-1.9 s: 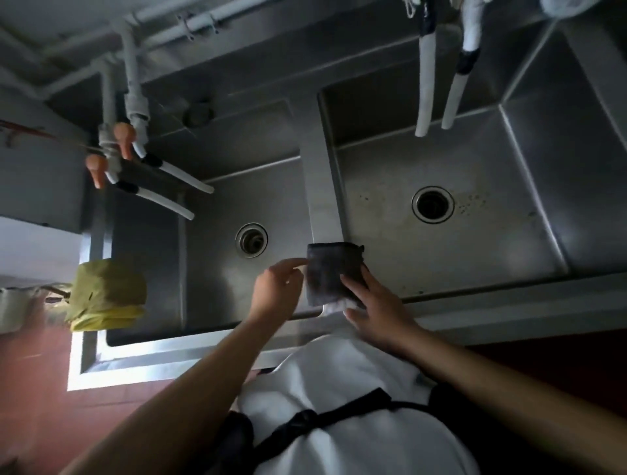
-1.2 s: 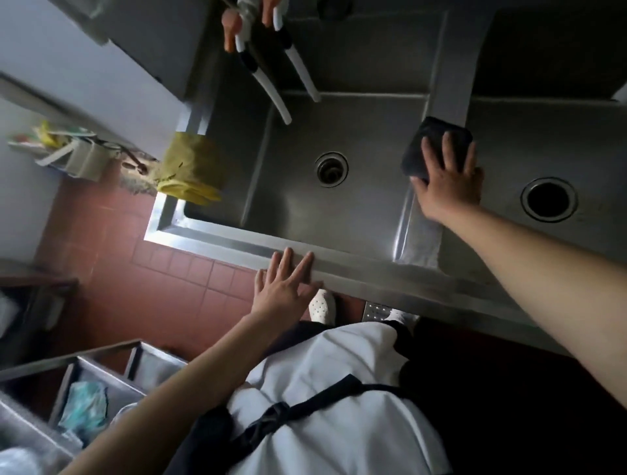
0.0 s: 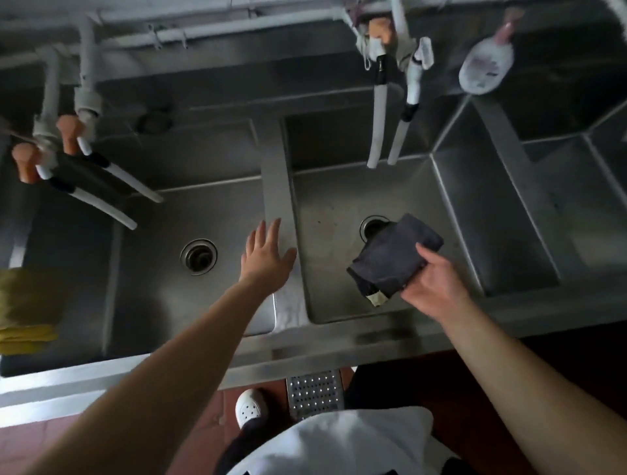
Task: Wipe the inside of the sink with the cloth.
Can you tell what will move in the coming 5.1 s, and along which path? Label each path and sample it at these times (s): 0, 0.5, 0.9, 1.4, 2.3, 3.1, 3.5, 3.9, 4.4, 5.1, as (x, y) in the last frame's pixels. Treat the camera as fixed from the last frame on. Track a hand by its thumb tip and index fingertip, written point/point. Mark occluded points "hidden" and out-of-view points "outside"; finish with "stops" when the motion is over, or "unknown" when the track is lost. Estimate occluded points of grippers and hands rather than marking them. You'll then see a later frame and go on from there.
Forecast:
dark gray cloth: (394, 257) (386, 185) (331, 212) (323, 178) (324, 211) (410, 273) (363, 268) (353, 254) (419, 269) (416, 273)
left hand: (293, 247)/(275, 217) (302, 217)/(285, 190) (299, 220)/(283, 191) (297, 222)/(283, 192) (298, 222)/(282, 190) (343, 285)/(320, 260) (343, 298)/(330, 289) (345, 298)/(335, 295) (344, 299)/(338, 302) (418, 288)/(411, 279)
right hand: (411, 244)/(392, 244) (384, 191)/(386, 182) (317, 236)/(317, 215) (297, 193)/(301, 179) (313, 229)/(310, 217) (435, 297)/(409, 299) (374, 297)/(355, 292) (352, 281)/(339, 267) (428, 252)/(419, 231) (476, 154)/(488, 122)

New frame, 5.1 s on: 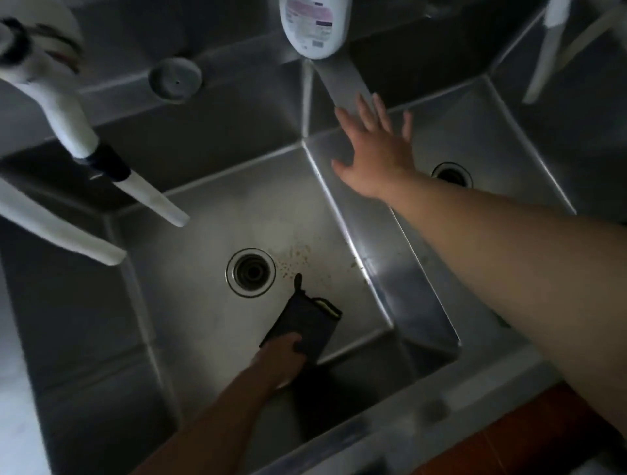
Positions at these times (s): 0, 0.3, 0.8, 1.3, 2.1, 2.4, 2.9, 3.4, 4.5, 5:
dark gray cloth: (303, 327) (301, 325) (268, 226) (288, 197) (315, 215) (351, 289) (309, 327) (184, 329) (360, 102) (447, 258)
left hand: (304, 354)/(300, 332) (324, 359)/(323, 325) (303, 244)/(287, 226) (312, 229)/(305, 203) (331, 227)/(329, 208) (362, 316)/(370, 296) (311, 358)/(320, 343) (213, 334)/(192, 313) (343, 165)/(371, 83) (434, 307)/(482, 255)
right hand: (335, 158)/(341, 103) (336, 145)/(343, 93) (339, 149)/(344, 91) (340, 151)/(346, 93) (337, 149)/(342, 91) (339, 144)/(344, 94) (346, 341)/(352, 300) (348, 387)/(361, 351) (356, 398)/(353, 348) (540, 281)/(537, 247)

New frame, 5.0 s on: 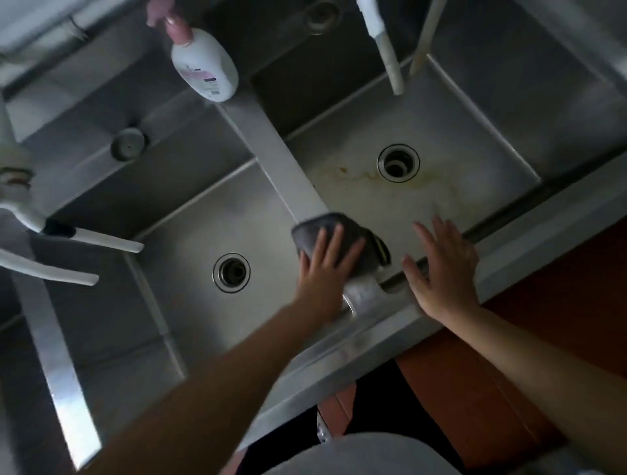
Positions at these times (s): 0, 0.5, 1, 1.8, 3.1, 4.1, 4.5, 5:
dark gray cloth: (339, 245) (305, 201) (275, 167) (288, 211) (314, 287) (460, 288) (409, 260) (435, 258)
left hand: (335, 285)/(361, 238) (287, 232)/(314, 187) (275, 211)/(266, 161) (279, 194)/(306, 201) (313, 276)/(327, 281) (482, 316)/(450, 266) (422, 254)/(395, 226) (438, 263)/(435, 224)
right hand: (404, 254)/(415, 223) (362, 263)/(372, 232) (296, 223)/(301, 189) (299, 221)/(309, 195) (295, 224)/(304, 196) (495, 271)/(477, 252) (464, 238)/(467, 228) (449, 258)/(439, 232)

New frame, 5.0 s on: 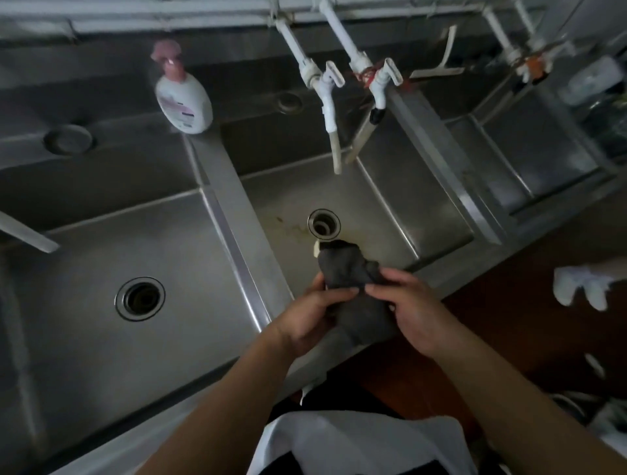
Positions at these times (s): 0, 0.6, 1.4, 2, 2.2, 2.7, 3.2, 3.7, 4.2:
dark gray cloth: (356, 292) (349, 266) (328, 240) (250, 188) (272, 230) (266, 206) (286, 199) (304, 208) (282, 188)
left hand: (359, 294)/(358, 268) (349, 264)/(347, 231) (255, 213)/(235, 197) (260, 223)/(243, 202) stops
right hand: (366, 292)/(360, 274) (359, 246)/(336, 255) (320, 232)/(317, 230) (244, 201)/(233, 186) (276, 251)/(259, 241) (260, 223)/(251, 205) (277, 217)/(273, 198) (300, 224)/(293, 207) (271, 202)/(265, 187)

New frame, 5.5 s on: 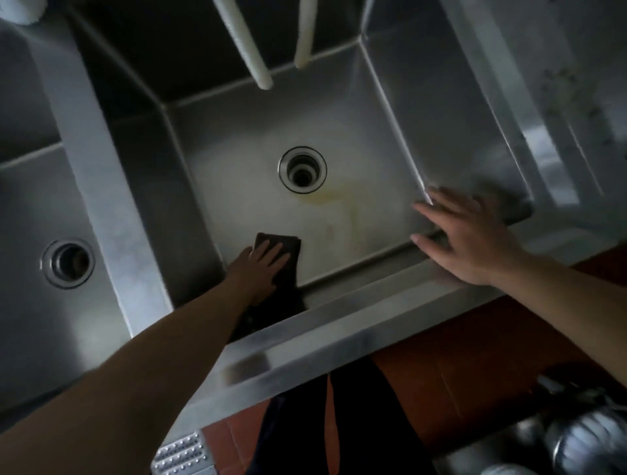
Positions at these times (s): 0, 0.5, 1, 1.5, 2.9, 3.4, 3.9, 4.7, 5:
dark gray cloth: (276, 261) (375, 225) (357, 196) (251, 193) (281, 221) (287, 223) (341, 182) (346, 115) (321, 90)
left hand: (275, 284)/(286, 250) (378, 247)/(387, 222) (361, 208)/(357, 185) (270, 181)/(238, 179) (289, 229)/(251, 217) (293, 220)/(274, 219) (339, 179)/(324, 172) (365, 118)/(343, 105) (345, 86)/(321, 73)
right hand: (415, 237)/(416, 211) (416, 234)/(418, 206) (421, 237)/(425, 221) (422, 241)/(426, 228) (424, 236)/(423, 226) (425, 240)/(428, 239) (479, 99)/(457, 94) (471, 3)/outside (471, 1)/outside

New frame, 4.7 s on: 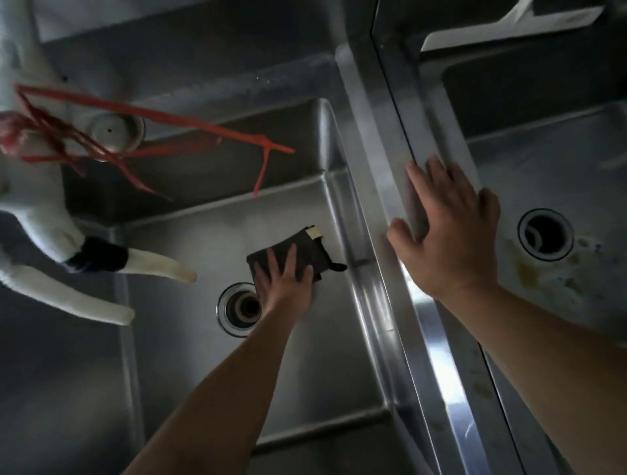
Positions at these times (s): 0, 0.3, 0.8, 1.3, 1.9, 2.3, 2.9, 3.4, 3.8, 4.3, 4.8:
dark gray cloth: (291, 259) (274, 222) (306, 217) (348, 383) (300, 208) (306, 208) (308, 299) (309, 288) (355, 147) (496, 232) (470, 258)
left hand: (311, 266)/(292, 245) (300, 220)/(278, 203) (335, 229)/(325, 206) (349, 429)/(368, 398) (325, 220)/(316, 196) (308, 215)/(303, 180) (303, 315)/(293, 297) (303, 291)/(298, 277) (353, 174)/(346, 133) (487, 275)/(505, 241) outside/(339, 443)
right hand: (395, 219)/(413, 165) (395, 215)/(414, 161) (396, 214)/(415, 159) (396, 217)/(414, 164) (396, 217)/(414, 165) (397, 217)/(414, 165) (394, 216)/(414, 164) (394, 217)/(412, 164) (412, 207)/(421, 156) (507, 179)/(498, 134) (440, 271)/(435, 217)

